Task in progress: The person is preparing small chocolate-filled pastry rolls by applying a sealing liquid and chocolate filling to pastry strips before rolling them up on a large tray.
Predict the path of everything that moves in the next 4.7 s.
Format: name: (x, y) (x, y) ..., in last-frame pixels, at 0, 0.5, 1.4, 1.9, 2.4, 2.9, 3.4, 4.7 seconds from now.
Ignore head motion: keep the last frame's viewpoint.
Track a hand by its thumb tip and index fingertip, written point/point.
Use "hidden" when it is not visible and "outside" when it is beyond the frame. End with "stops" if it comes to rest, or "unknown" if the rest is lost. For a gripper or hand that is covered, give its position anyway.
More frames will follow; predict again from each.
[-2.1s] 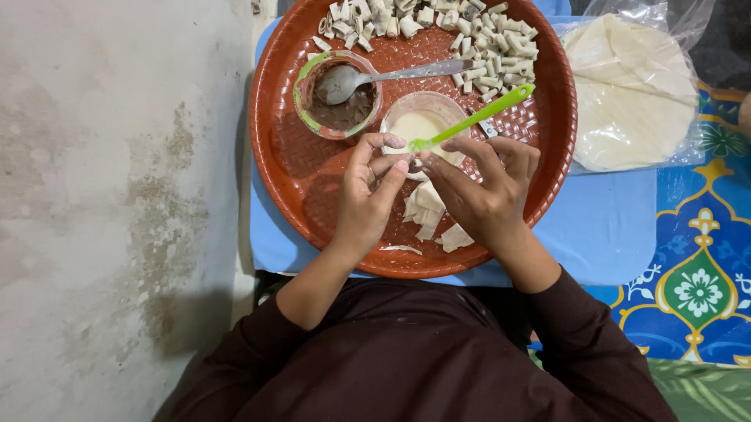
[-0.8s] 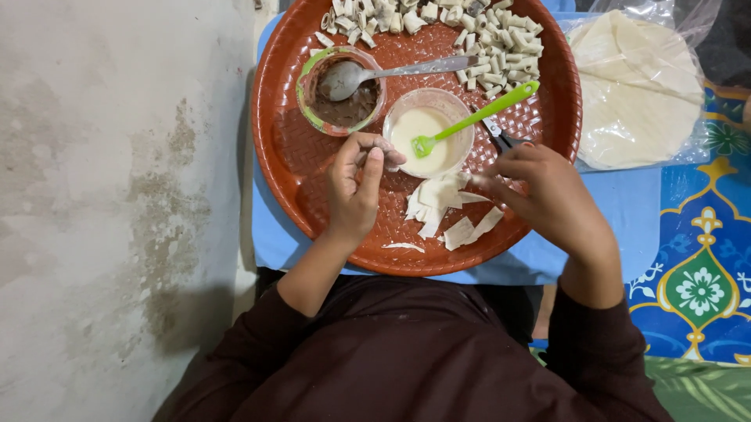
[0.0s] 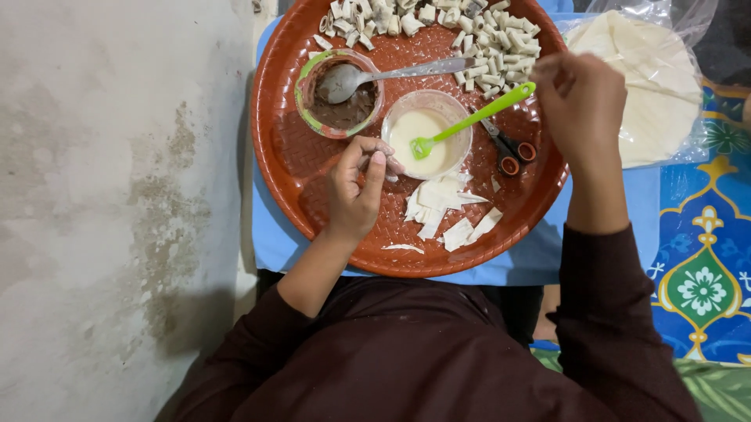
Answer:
metal spoon: (388, 74) (388, 74) (388, 74) (388, 74) (388, 74) (388, 74) (385, 76) (481, 97)
small pastry wrapper piece: hidden hidden (452, 186) (457, 205) (440, 219) (414, 200) (398, 189) (401, 174)
left hand: (381, 157)/(389, 155) (381, 157)/(389, 155) (395, 157)/(405, 160) (449, 220)/(451, 169) (443, 244)/(428, 202) (427, 211)/(426, 196) (405, 197)/(406, 163) (391, 181)/(395, 156)
right hand: (539, 79)/(537, 69) (565, 48)/(569, 37) (471, 194)/(471, 185) (478, 199)/(483, 170) (469, 214)/(468, 171) (459, 128)/(445, 139) (405, 81)/(402, 64) (558, 76)/(545, 89)

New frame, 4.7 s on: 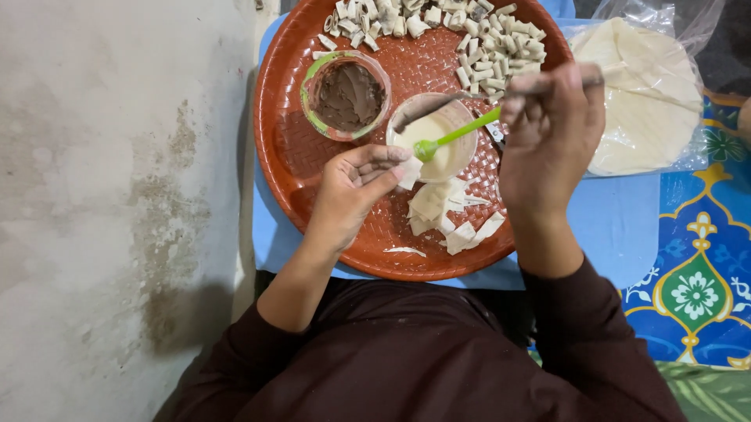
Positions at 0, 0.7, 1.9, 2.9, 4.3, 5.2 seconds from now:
metal spoon: (493, 94) (488, 159) (413, 72) (402, 72) stops
small pastry wrapper piece: (407, 171) (413, 175) (418, 168) (422, 162) stops
left hand: (397, 178)/(401, 152) (405, 173)/(398, 132) (403, 177)/(399, 140) (411, 175)/(415, 142) (431, 175)/(421, 139) (425, 166)/(418, 133)
right hand: (573, 74)/(559, 87) (547, 150)/(542, 146) (462, 65)/(471, 55) (440, 163)/(442, 173) (437, 153)/(451, 157) (432, 165)/(440, 165)

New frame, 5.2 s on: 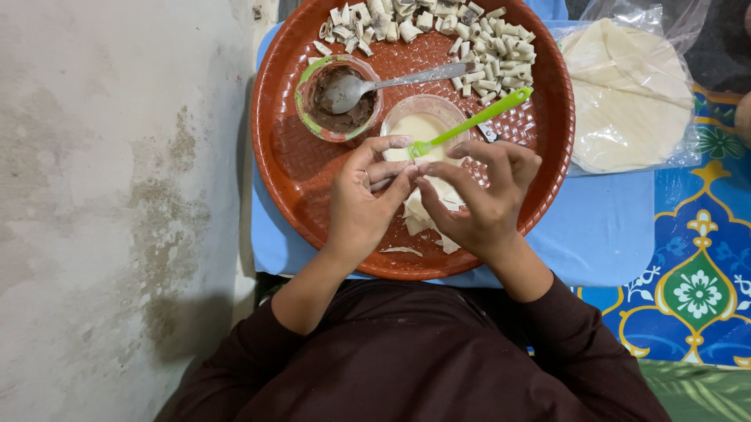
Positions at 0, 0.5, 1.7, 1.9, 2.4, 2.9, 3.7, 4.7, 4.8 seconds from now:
left hand: (417, 171)/(410, 140) (404, 172)/(401, 135) (403, 166)/(399, 135) (401, 163)/(398, 133) (403, 166)/(401, 137) (413, 167)/(401, 137) (403, 160)/(389, 132) (407, 171)/(391, 131) (406, 169)/(390, 129)
right hand: (425, 170)/(432, 170) (425, 163)/(430, 173) (422, 169)/(429, 166) (423, 168)/(429, 169) (427, 164)/(433, 168) (422, 168)/(428, 188) (418, 174)/(422, 181) (424, 173)/(429, 179) (423, 171)/(431, 178)

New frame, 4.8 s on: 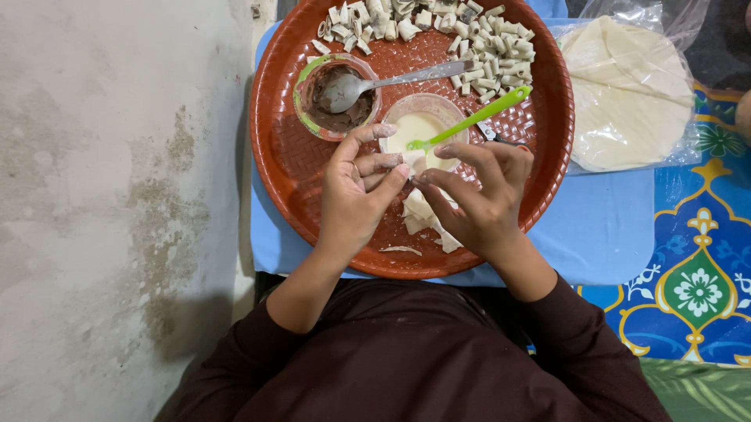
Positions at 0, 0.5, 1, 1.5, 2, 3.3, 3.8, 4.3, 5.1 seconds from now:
small pastry wrapper piece: (414, 163) (409, 163) (409, 169) (413, 165) (408, 172) (411, 172) (413, 174) (415, 173) (401, 170)
left hand: (404, 169)/(387, 129) (399, 163)/(386, 127) (400, 163)/(386, 126) (405, 166)/(386, 126) (402, 163)/(390, 121) (401, 166)/(391, 129) (414, 177)/(388, 119) (405, 182)/(390, 131) (398, 172)/(388, 153)
right hand: (420, 171)/(428, 178) (417, 168)/(421, 176) (420, 165)/(423, 172) (420, 170)/(422, 174) (421, 167)/(423, 176) (424, 167)/(426, 179) (448, 165)/(442, 130) (430, 160)/(455, 116) (476, 117)/(470, 112)

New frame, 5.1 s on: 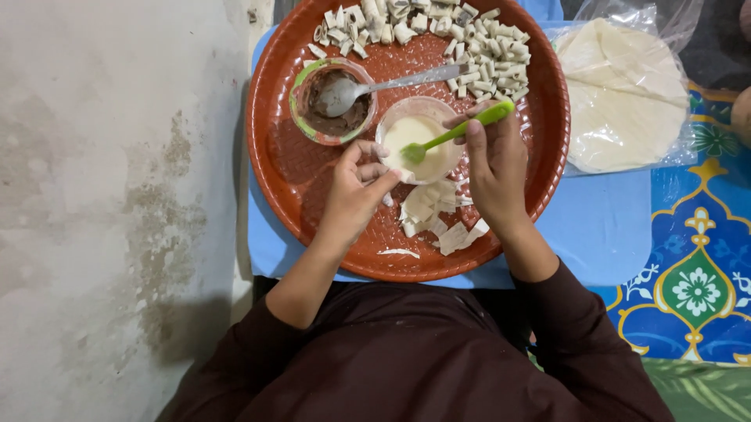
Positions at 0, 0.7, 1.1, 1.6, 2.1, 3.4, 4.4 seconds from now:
green silicone brush: (460, 129) (484, 128) (485, 130) (474, 129) (471, 119) stops
small pastry wrapper piece: (399, 171) (397, 178) (396, 177) (396, 170) (410, 162) stops
left hand: (396, 173)/(386, 154) (391, 177)/(378, 162) (391, 176)/(379, 164) (393, 170)/(382, 160) (412, 168)/(399, 150) (394, 164)/(393, 143) (397, 167)/(396, 144)
right hand: (473, 118)/(467, 112) (523, 103)/(517, 98) (522, 106)/(517, 101) (491, 104)/(496, 90) (416, 161)/(422, 163) (423, 162)/(427, 165) (425, 157)/(423, 158)

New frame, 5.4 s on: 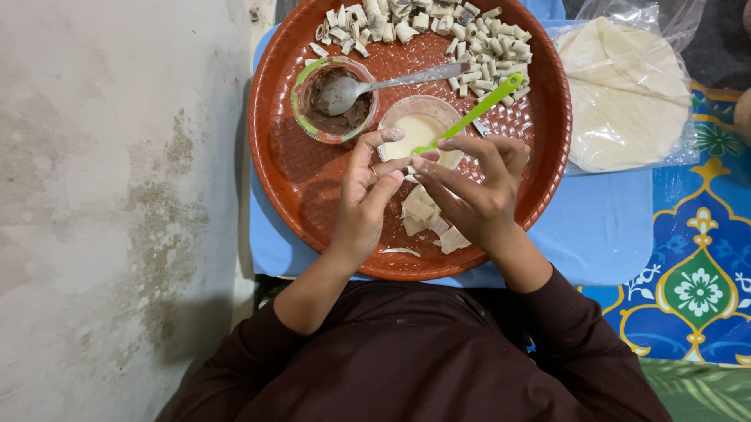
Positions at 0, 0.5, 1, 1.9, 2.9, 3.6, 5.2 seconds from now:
small pastry wrapper piece: (412, 169) (409, 172) (529, 76) (521, 123) stops
flat pastry strip: hidden hidden hidden hidden (449, 212) (425, 215) (409, 206)
left hand: (404, 176)/(401, 136) (395, 167)/(403, 125) (380, 173)/(399, 159) (407, 205)/(408, 195) (436, 227)/(442, 208) (411, 222)/(429, 198) (410, 231)/(429, 198)
right hand: (423, 161)/(420, 168) (417, 168)/(414, 169) (533, 80)/(534, 76) (460, 197)/(466, 179) (465, 215)/(458, 181) (464, 212)/(467, 176) (424, 166)/(425, 141)

